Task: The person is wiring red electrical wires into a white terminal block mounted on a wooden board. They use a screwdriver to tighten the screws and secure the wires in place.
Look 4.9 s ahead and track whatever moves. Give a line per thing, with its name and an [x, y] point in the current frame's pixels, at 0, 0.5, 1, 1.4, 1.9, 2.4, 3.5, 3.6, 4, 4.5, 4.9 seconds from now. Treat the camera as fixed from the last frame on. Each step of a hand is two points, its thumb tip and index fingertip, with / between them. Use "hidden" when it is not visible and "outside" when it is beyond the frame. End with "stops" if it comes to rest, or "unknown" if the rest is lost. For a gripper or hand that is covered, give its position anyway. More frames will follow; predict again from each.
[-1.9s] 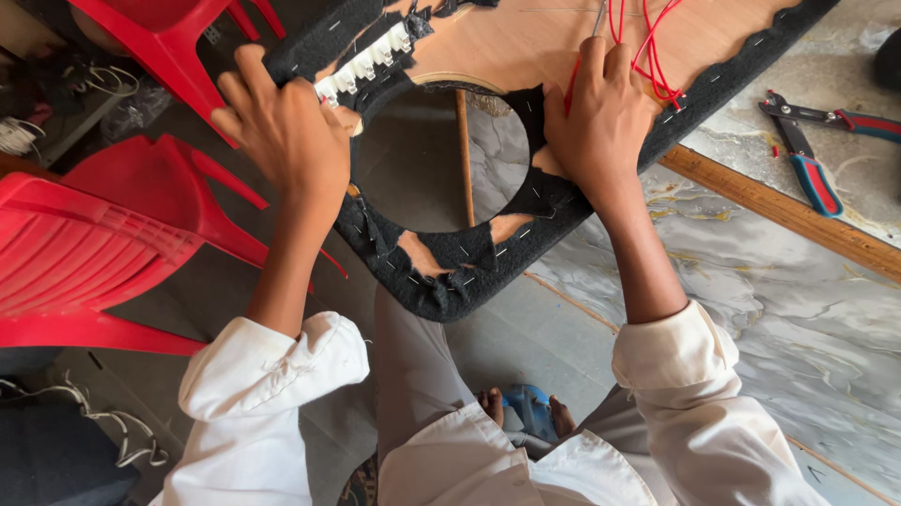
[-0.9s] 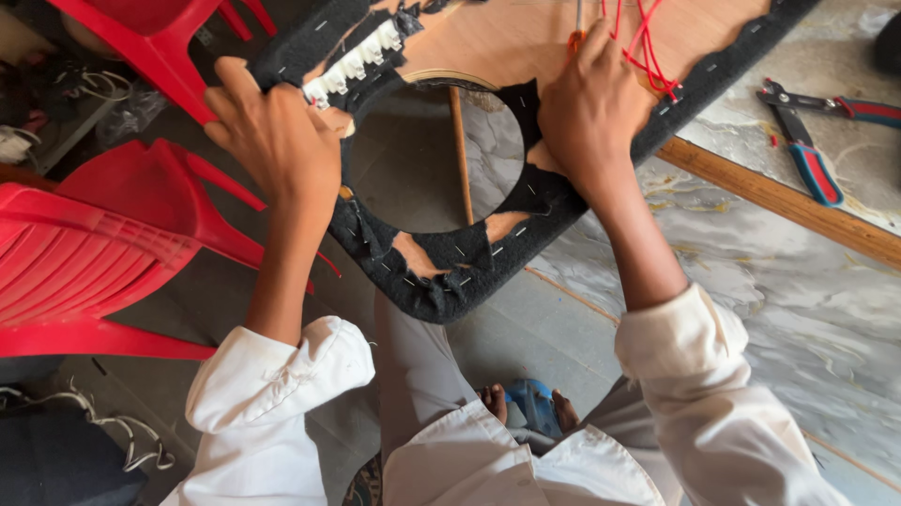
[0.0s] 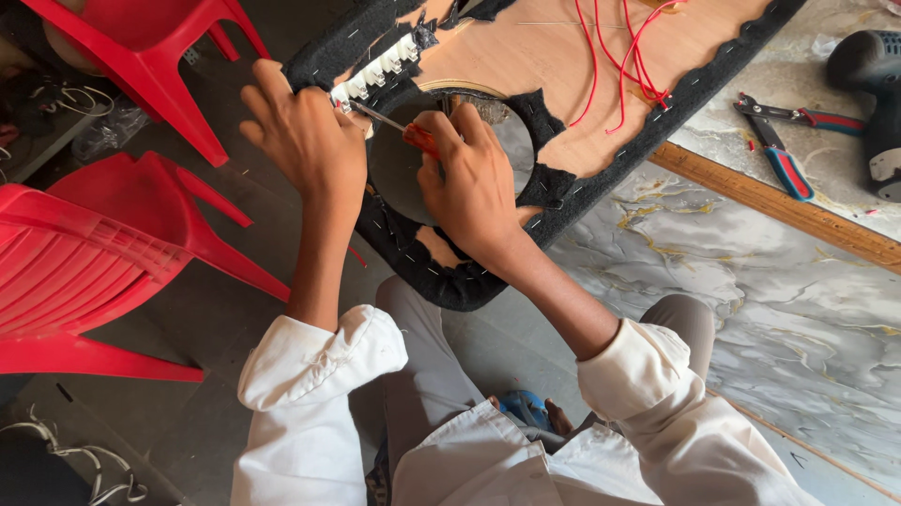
red-handled screwdriver: [408, 134] [407, 134] [406, 133] [405, 134] [402, 140] [397, 142] [393, 154] [397, 149] [399, 146] [384, 138] [394, 148]
right hand: [430, 160]/[419, 126] [434, 161]/[415, 128] [432, 161]/[413, 130] [429, 161]/[412, 125] [413, 162]/[429, 131] [402, 154]/[421, 144] [399, 170]/[417, 142] [396, 156]/[418, 144] [402, 159]/[422, 143] [393, 165]/[391, 147] [387, 159]/[406, 139]

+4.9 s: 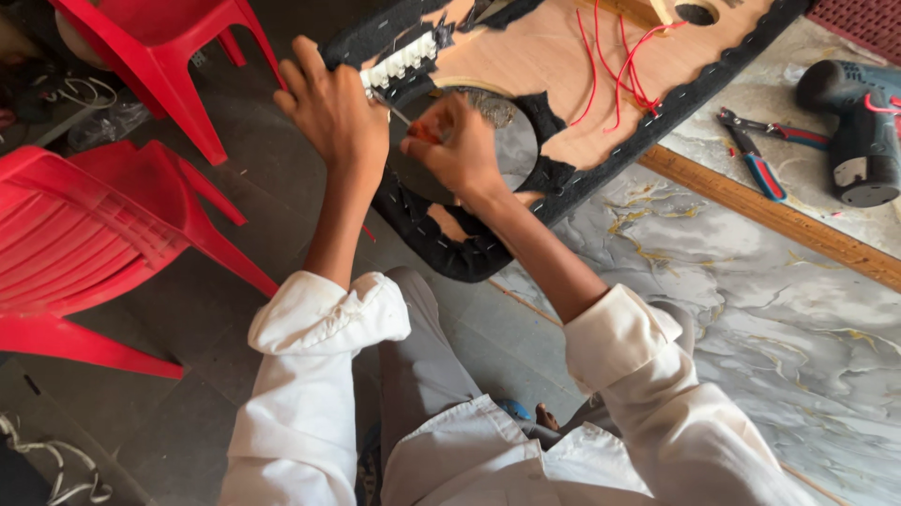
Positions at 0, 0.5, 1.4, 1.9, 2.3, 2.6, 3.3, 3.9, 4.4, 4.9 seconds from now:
red-handled screwdriver: [415, 126] [417, 125] [415, 125] [419, 121] [442, 109] [589, 31] [536, 46] [453, 133] [460, 128] [453, 132]
red wire: hidden hidden hidden hidden hidden [576, 28] [507, 56] [407, 210] [375, 188] [372, 187]
left hand: [370, 98]/[353, 83] [364, 108]/[353, 94] [383, 102]/[353, 88] [357, 99]/[348, 88] [356, 98]/[349, 92] [354, 103]/[346, 102] [385, 70]/[367, 57] [366, 112]/[366, 103] [367, 92]/[359, 76] [353, 72]/[353, 76]
right hand: [408, 136]/[427, 119] [407, 126]/[419, 130] [404, 124]/[393, 105] [402, 122]/[392, 110] [450, 112]/[438, 109] [586, 39]/[589, 31] [520, 64]/[529, 73] [428, 138]/[434, 147] stops

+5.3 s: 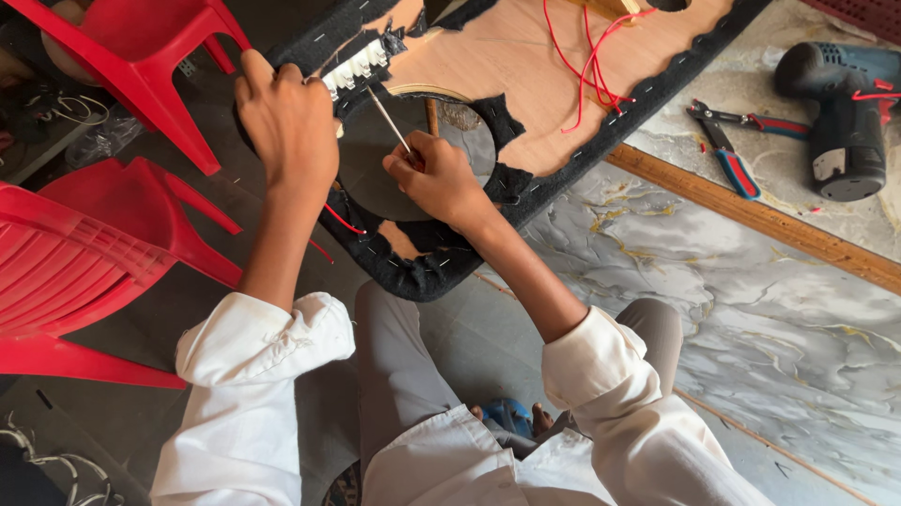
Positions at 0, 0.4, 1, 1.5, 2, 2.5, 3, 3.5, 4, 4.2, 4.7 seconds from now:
red-handled screwdriver: [410, 152] [409, 154] [412, 155] [412, 158] [426, 140] [443, 143] [433, 151] [430, 158] [411, 102] [414, 106] [407, 115]
red wire: [329, 209] [327, 202] [330, 200] [352, 183] [382, 145] [391, 163] [392, 171] [389, 171] [350, 203] [336, 189] [346, 185]
left hand: [329, 117]/[308, 101] [329, 118]/[314, 99] [321, 114]/[315, 107] [329, 87]/[324, 87] [383, 143]/[378, 142] [396, 163]/[392, 163] [394, 169]/[389, 172] [382, 176]/[378, 178] [318, 105]/[317, 98] [304, 98]/[300, 90] [319, 107]/[310, 103]
right hand: [389, 159]/[401, 169] [390, 161]/[405, 171] [390, 161]/[410, 172] [390, 163]/[415, 173] [394, 144]/[398, 130] [402, 143]/[396, 143] [394, 151]/[395, 157] [390, 154]/[393, 160] [379, 103]/[378, 99] [390, 112]/[392, 109] [382, 113]/[384, 117]

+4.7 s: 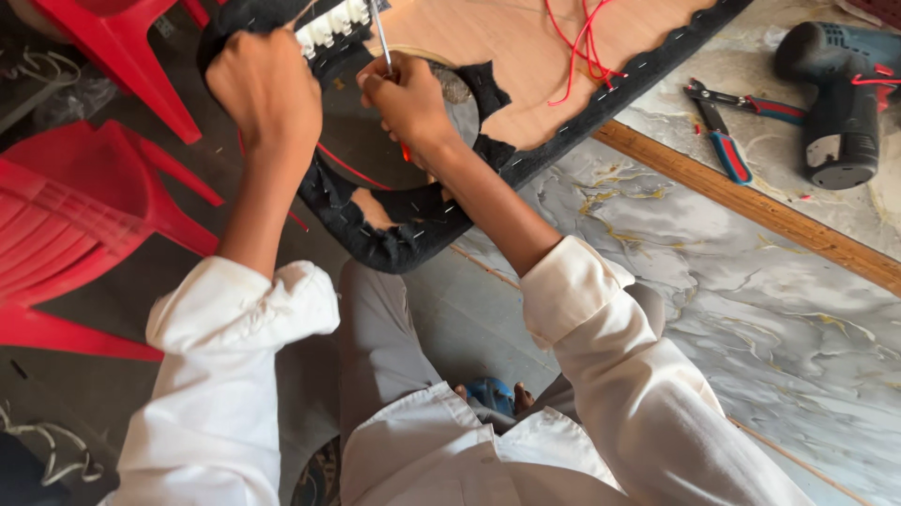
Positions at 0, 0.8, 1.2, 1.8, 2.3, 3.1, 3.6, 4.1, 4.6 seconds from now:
red-handled screwdriver: [391, 77] [389, 78] [377, 112] [383, 102] [382, 103] [381, 107] [379, 108] [378, 108] [369, 97]
red wire: [327, 153] [336, 142] [339, 125] [353, 110] hidden hidden hidden hidden hidden
left hand: [296, 66]/[286, 61] [283, 40]/[290, 35] [286, 23]/[292, 24] [300, 41]/[290, 8] [300, 35]/[294, 17] [303, 42]/[301, 10] [302, 36]/[299, 28] [300, 42]/[305, 41] [295, 45]/[301, 33]
right hand: [365, 75]/[367, 79] [365, 78]/[368, 85] [366, 120]/[374, 135] [363, 104]/[379, 122] [366, 108]/[376, 123] [364, 111]/[376, 126] [365, 116]/[372, 130] [368, 117]/[373, 134] [366, 110]/[364, 84]

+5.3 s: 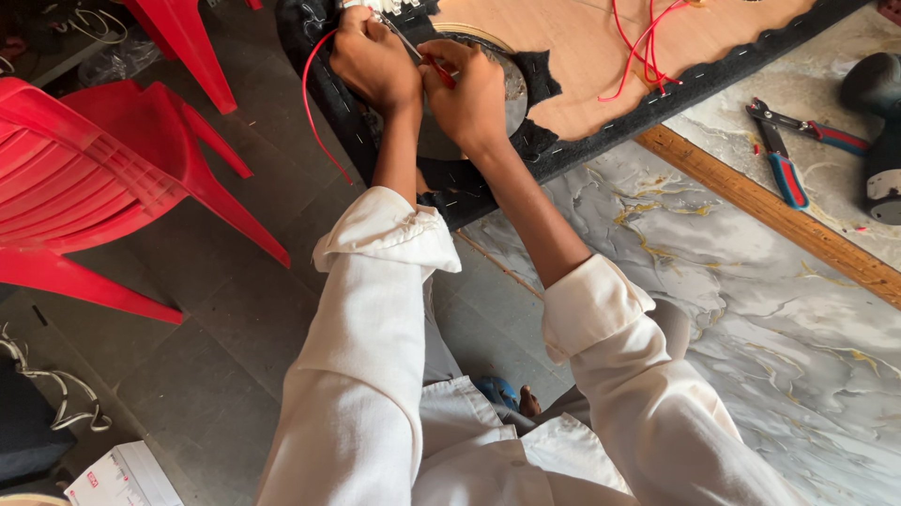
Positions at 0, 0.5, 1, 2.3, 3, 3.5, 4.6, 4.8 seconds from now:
left hand: [372, 22]/[372, 14] [371, 20]/[370, 13] [371, 21]/[375, 14] [368, 22]/[375, 21] [370, 24]/[377, 23] [371, 23]/[379, 27] [376, 20]/[380, 32] [374, 22]/[379, 25]
right hand: [427, 69]/[424, 44] [428, 74]/[422, 45] [428, 80]/[435, 51] [428, 58]/[436, 58] [438, 53]/[442, 40] [435, 48]/[437, 39] [436, 50]/[448, 44] [425, 65]/[446, 47]

